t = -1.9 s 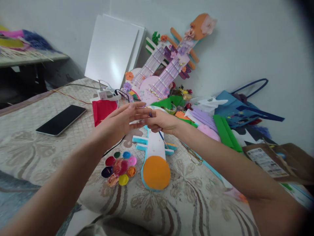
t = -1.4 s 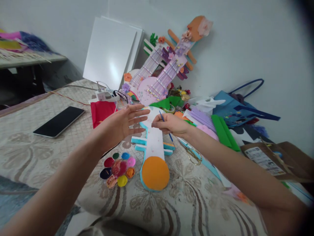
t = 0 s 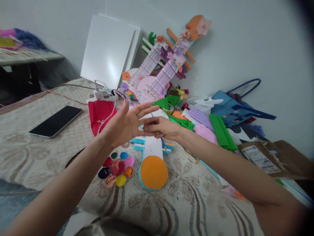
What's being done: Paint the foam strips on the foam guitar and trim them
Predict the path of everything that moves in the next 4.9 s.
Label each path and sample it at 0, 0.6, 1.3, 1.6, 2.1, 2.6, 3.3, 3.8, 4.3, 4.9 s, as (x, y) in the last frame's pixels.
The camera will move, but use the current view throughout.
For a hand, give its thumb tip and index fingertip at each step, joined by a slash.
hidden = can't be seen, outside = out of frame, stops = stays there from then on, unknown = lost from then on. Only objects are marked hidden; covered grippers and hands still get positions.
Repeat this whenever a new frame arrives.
blue-handled paintbrush: (160, 135) (189, 136) (203, 143) (207, 148) (201, 142) (197, 145) (208, 148) (241, 177) (246, 179) (255, 182)
small orange-stained paper scrap: (238, 194) (238, 194) (238, 194) (238, 194) (238, 194) (238, 194) (238, 194) (238, 194) (240, 193) (230, 174)
left hand: (125, 96)/(154, 104) (128, 108)/(142, 115) (139, 125)/(137, 117) (146, 126)/(143, 118) (159, 131)/(157, 123) (160, 134)/(158, 126) (160, 139)/(158, 131) (166, 144)/(164, 136) (170, 148)/(168, 139) (173, 143)/(183, 146)
right hand: (143, 131)/(144, 126) (174, 131)/(177, 131) (189, 138)/(192, 139) (191, 143)/(194, 145) (192, 142)/(193, 144) (189, 150)/(188, 151) (199, 151)/(196, 153) (230, 178)/(227, 180) (243, 195)/(242, 194) (236, 180)/(234, 183)

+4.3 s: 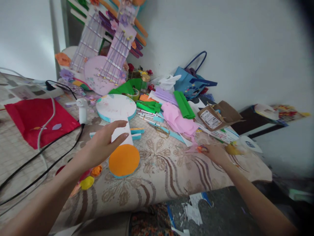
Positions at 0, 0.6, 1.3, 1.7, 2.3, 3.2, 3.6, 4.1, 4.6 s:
blue-handled paintbrush: (200, 137) (204, 137) (167, 138) (171, 140) (158, 133) (156, 133) (152, 134) (153, 131) (162, 120)
small orange-stained paper scrap: (199, 149) (188, 138) (153, 134) (144, 130) (148, 132) (148, 133) hidden hidden hidden
left hand: (129, 133)/(128, 125) (130, 128)/(142, 127) (153, 138)/(159, 130) (148, 131)/(148, 135) (148, 133)/(150, 131) (125, 111)/(147, 116) (123, 112)/(148, 114) (123, 112)/(147, 113) (122, 110)/(144, 112)
right hand: (202, 149)/(202, 148) (192, 141)/(192, 143) (153, 136)/(155, 137) (160, 133)/(153, 133) (148, 133)/(147, 133) (150, 134)/(150, 136) (148, 134)/(145, 136) (145, 131)/(145, 133) (154, 122)/(153, 124)

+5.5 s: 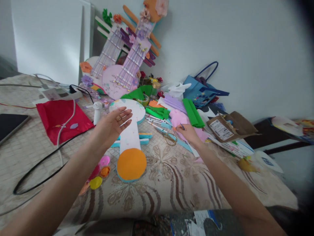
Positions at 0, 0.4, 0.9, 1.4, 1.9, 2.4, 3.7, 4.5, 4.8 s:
blue-handled paintbrush: (183, 128) (184, 125) (185, 135) (176, 129) (164, 126) (141, 131) (138, 135) (145, 134) (147, 134)
left hand: (123, 109)/(125, 109) (131, 115)/(132, 115) (116, 123)/(122, 128) (77, 172)/(79, 164) (55, 184)/(56, 179) (59, 186)/(61, 186) (73, 177)/(69, 181) (74, 177)/(72, 175) (70, 174)/(71, 171)
right hand: (176, 128)/(178, 132) (177, 126)/(179, 129) (180, 118)/(181, 121) (179, 117)/(178, 121) (175, 116)/(170, 124) (154, 116)/(149, 127) (149, 120)/(146, 129) (156, 122)/(152, 129) (157, 123)/(154, 130)

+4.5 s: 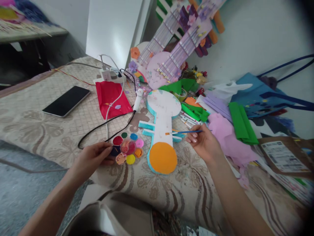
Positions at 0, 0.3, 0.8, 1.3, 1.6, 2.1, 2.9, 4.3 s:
blue-handled paintbrush: (184, 132) (186, 132) (189, 118) (201, 112) (204, 109) (203, 106) (219, 119) (209, 122)
flower-shaped paint palette: (127, 148) (126, 147) (140, 135) (172, 123) (175, 120) (175, 117) (165, 114) (164, 114)
left hand: (117, 151)/(115, 148) (116, 147)/(114, 145) (128, 133)/(128, 132) (165, 117)/(165, 119) (167, 114)/(171, 115) (168, 110)/(174, 113) (157, 108)/(164, 109) (157, 108)/(163, 109)
right hand: (201, 123)/(196, 130) (202, 124)/(197, 131) (209, 123)/(199, 123) (219, 119)/(210, 117) (220, 116)/(212, 113) (218, 112)/(211, 110) (223, 119)/(219, 120) (212, 122)/(208, 122)

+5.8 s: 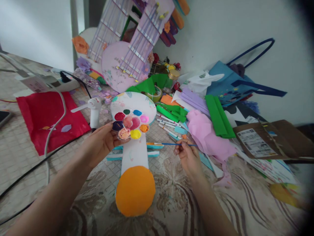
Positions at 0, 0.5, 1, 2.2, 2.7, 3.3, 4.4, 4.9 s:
blue-handled paintbrush: (174, 144) (177, 145) (172, 144) (170, 144) (174, 143) (184, 144) (185, 145) (176, 144)
right hand: (182, 143)/(179, 144) (186, 143)/(184, 145) (182, 142)/(179, 145) (179, 141)/(177, 144) (181, 141)/(178, 144) (192, 143)/(190, 145) (193, 143)/(191, 145) (184, 142)/(182, 145)

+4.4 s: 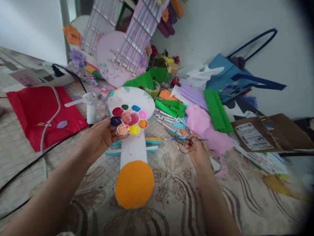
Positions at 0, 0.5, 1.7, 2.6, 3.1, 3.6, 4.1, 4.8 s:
blue-handled paintbrush: (184, 140) (175, 139) (181, 140) (187, 140) (187, 140) (178, 140) (184, 141) (183, 140)
right hand: (191, 138)/(190, 140) (182, 137)/(181, 139) (187, 137)/(186, 139) (194, 138)/(192, 140) (194, 138)/(193, 141) (185, 138)/(183, 141) (191, 139)/(190, 141) (191, 139)/(189, 141)

